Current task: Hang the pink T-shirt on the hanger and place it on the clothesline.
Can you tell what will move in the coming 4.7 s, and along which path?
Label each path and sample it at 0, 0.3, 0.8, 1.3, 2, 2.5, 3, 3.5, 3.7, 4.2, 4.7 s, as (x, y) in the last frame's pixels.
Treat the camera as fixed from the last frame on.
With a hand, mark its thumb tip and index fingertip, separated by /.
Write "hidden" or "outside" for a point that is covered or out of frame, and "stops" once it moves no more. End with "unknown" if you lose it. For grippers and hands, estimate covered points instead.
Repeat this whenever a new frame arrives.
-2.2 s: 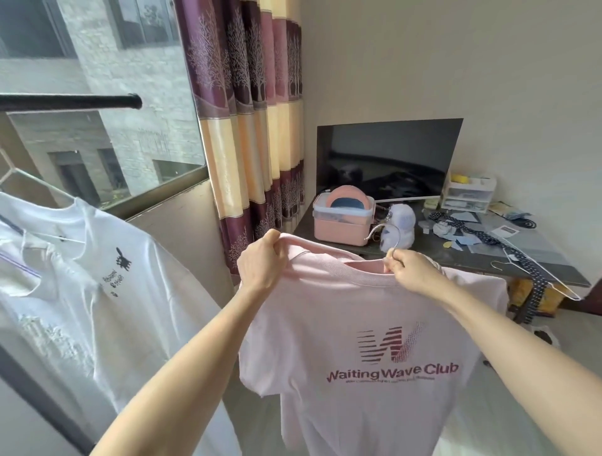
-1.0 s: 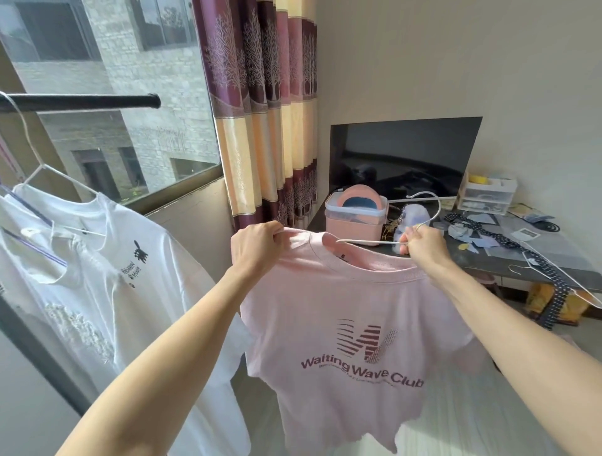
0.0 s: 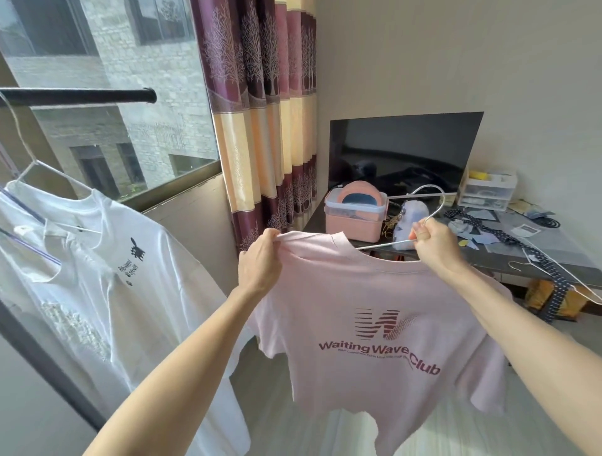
pink printed T-shirt: (376, 329) (383, 343) (377, 362) (378, 370) (343, 337) (333, 350) (336, 327) (331, 318) (331, 323) (341, 332) (354, 344)
white wire hanger: (409, 243) (397, 247) (403, 260) (392, 255) (380, 252) (361, 253) (358, 221) (343, 209) (335, 204) (356, 215) (390, 234)
left hand: (271, 244)/(277, 234) (311, 247)/(307, 259) (329, 261)/(312, 277) (333, 274)/(327, 271) (311, 242)/(312, 245) (291, 251)/(296, 254) (288, 230)/(293, 229) (272, 227)/(278, 228) (263, 225)/(271, 227) (291, 231)/(294, 229) (315, 247)/(311, 242)
right hand: (417, 221)/(412, 237) (404, 226)/(398, 243) (404, 237)/(401, 255) (394, 235)/(389, 251) (386, 269)/(381, 285) (410, 242)/(408, 258) (443, 252)/(430, 247) (435, 258)/(431, 269) (455, 253)/(449, 256) (450, 264)/(465, 242) (394, 222)/(394, 240)

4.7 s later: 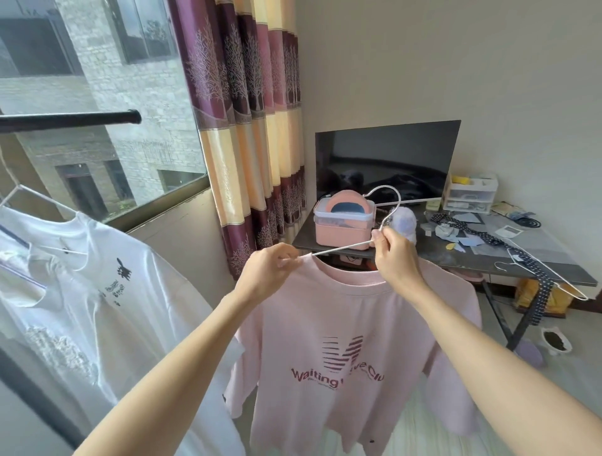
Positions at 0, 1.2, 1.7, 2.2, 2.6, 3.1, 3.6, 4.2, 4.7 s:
pink printed T-shirt: (343, 353) (365, 358) (360, 360) (326, 364) (323, 330) (328, 332) (315, 296) (134, 232) (143, 250)
white wire hanger: (373, 242) (386, 243) (372, 243) (324, 245) (308, 210) (321, 214) (255, 167) (51, 135) (60, 173)
left hand: (301, 258)/(297, 254) (313, 259)/(303, 274) (319, 255)/(312, 268) (275, 257)/(275, 267) (254, 229)/(259, 241) (265, 230)/(272, 235) (225, 179)/(216, 159) outside outside
right hand: (375, 230)/(376, 247) (392, 228)/(393, 247) (375, 227)/(372, 236) (423, 239)/(414, 245) (429, 277)/(426, 279) (392, 233)/(385, 215) (294, 161)/(292, 168) (116, 132)/(112, 149) (111, 172)/(111, 184)

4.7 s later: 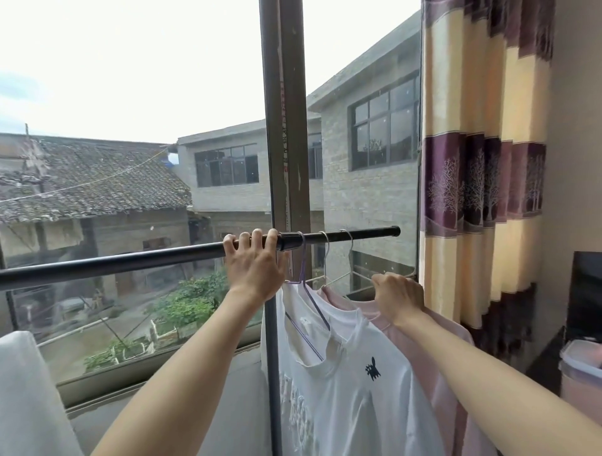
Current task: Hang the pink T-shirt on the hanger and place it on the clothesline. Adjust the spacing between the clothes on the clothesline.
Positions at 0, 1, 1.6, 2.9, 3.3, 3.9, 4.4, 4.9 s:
pink printed T-shirt: (437, 376) outside outside hidden hidden hidden hidden hidden
white wire hanger: (352, 273) (350, 285) (350, 285) hidden hidden hidden hidden hidden
left hand: (287, 249)/(272, 227) (237, 302)/(233, 290) outside outside outside outside outside outside
right hand: (383, 278)/(377, 286) (303, 326)/(297, 326) outside outside outside outside outside outside

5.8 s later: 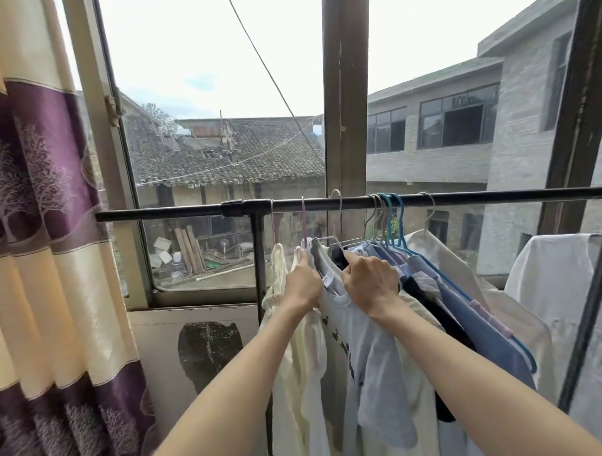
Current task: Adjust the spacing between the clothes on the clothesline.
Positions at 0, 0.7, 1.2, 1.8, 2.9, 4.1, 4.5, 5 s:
ivory sleeveless top on pink hanger: (306, 367) (308, 371) (313, 322) stops
grey printed T-shirt on hanger: (372, 367) (363, 366) (369, 376) (403, 365) (377, 372) (450, 320) stops
cream top with black bows on hanger: (419, 386) (399, 348) (397, 343) (445, 355) (398, 359) (420, 363) (411, 363) (406, 362)
black collared shirt on hanger: (442, 329) (428, 390) (437, 386) (514, 373) (450, 378) (475, 365) (461, 363) (461, 363)
white blouse on hanger: hidden hidden hidden (407, 256) (447, 294) (514, 441) (519, 391) (506, 433)
light blue shirt on teal hanger: (480, 338) (442, 323) (477, 416) (537, 313) (482, 318) (566, 351) (554, 334) (548, 362)
pink tank top on blue hanger: (492, 320) (465, 327) (460, 317) (541, 309) (506, 328) (583, 318) (574, 320) (574, 320)
left hand: (307, 275)/(301, 247) (311, 269)/(303, 246) (358, 266)/(334, 242) (352, 278)/(336, 243) (343, 278)/(333, 243) (390, 273)/(370, 245) (387, 275)/(367, 247) (384, 273)/(366, 246)
right hand: (354, 261)/(351, 264) (353, 261)/(353, 267) (382, 265)/(380, 265) (428, 261)/(422, 262) (385, 268)/(374, 253) (455, 263)/(442, 243) (431, 262)/(417, 245) (432, 259)/(417, 239)

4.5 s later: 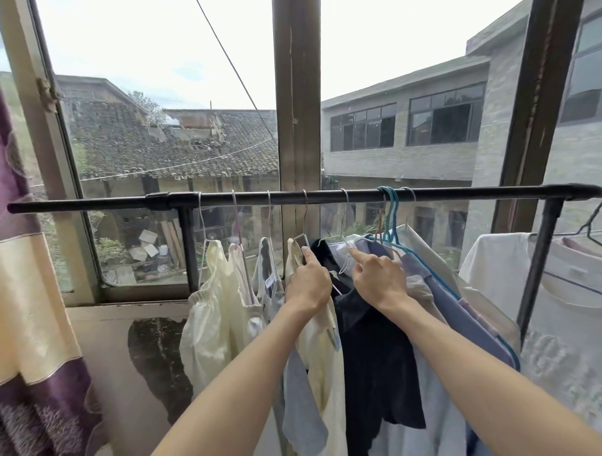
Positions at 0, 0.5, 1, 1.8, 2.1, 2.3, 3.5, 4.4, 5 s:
cream top with black bows on hanger: (325, 362) (320, 362) (320, 366) (324, 321) stops
black collared shirt on hanger: (376, 362) (378, 362) (382, 361) (390, 366) (369, 362) (375, 363) (372, 368) (345, 315) (345, 315)
white blouse on hanger: (428, 390) (411, 432) (410, 433) (462, 365) (461, 369) (457, 369) (432, 360) (433, 370) (425, 366)
light blue shirt on teal hanger: (461, 334) (453, 362) (461, 383) (546, 392) (544, 384) (538, 374) (497, 365) (505, 359) (490, 359)
pink tank top on blue hanger: (480, 320) (480, 320) (466, 321) (532, 308) (544, 315) (546, 309) hidden (566, 327) (556, 358)
left hand: (314, 272)/(299, 243) (311, 270)/(298, 242) (316, 256)/(298, 235) (385, 270)/(359, 239) (380, 277)/(361, 241) (380, 275)/(361, 241) (378, 248)/(355, 226) (415, 268)/(392, 238) (415, 270)/(391, 239)
right hand: (358, 259)/(349, 242) (361, 256)/(350, 235) (369, 253)/(368, 232) (458, 260)/(444, 237) (443, 262)/(433, 237) (433, 261)/(420, 236) (434, 243)/(424, 231) (482, 261)/(472, 238) (451, 261)/(439, 240)

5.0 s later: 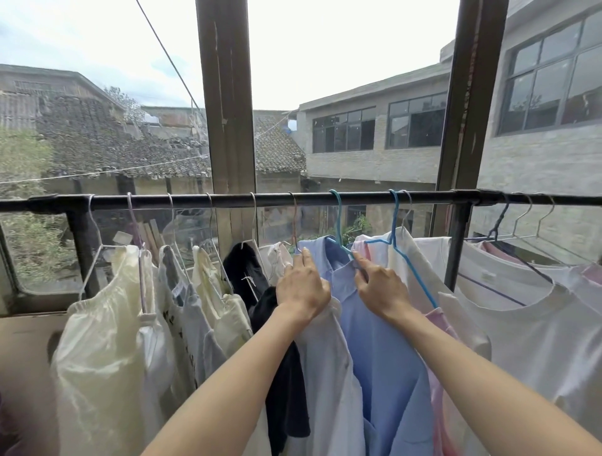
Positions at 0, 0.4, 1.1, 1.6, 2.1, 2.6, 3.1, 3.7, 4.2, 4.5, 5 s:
white blouse on hanger: (327, 376) (301, 315) stops
light blue shirt on teal hanger: (390, 367) (371, 367) (367, 374) (365, 376) (339, 315) stops
pink tank top on blue hanger: (440, 367) (405, 350) (416, 356) (417, 360) (415, 367) (411, 367) (415, 367) (377, 326) stops
sheer off-white shirt on hanger: (466, 334) (439, 378) (481, 375) (491, 380) (487, 354) (490, 356) (504, 357) (506, 359) (506, 335) stops
white embossed T-shirt on purple hanger: (527, 353) (527, 353) (527, 353) (527, 353) (527, 353) (527, 353) (527, 353) (548, 380) (552, 373) (552, 359) (548, 360)
white T-shirt with black logo on hanger: (583, 291) (583, 291) (583, 291) (583, 291) (583, 291) (583, 291) (583, 291) (583, 291) (583, 291) outside outside
left hand: (321, 277)/(303, 244) (343, 253)/(329, 231) (361, 276)/(346, 248) (366, 268)/(349, 242) (427, 266)/(412, 250) (420, 270)/(407, 257) (428, 267)/(419, 246) (488, 280)/(474, 274) (516, 278)/(509, 263) (544, 269)/(525, 262) (552, 270)/(529, 273)
right hand: (358, 267)/(351, 246) (395, 267)/(394, 249) (411, 268)/(396, 242) (408, 259)/(397, 247) (442, 268)/(437, 277) (456, 271)/(454, 283) (479, 259)/(471, 264) (544, 285)/(528, 286) (555, 263)/(546, 273) (566, 268)/(549, 253) (591, 268)/(570, 250)

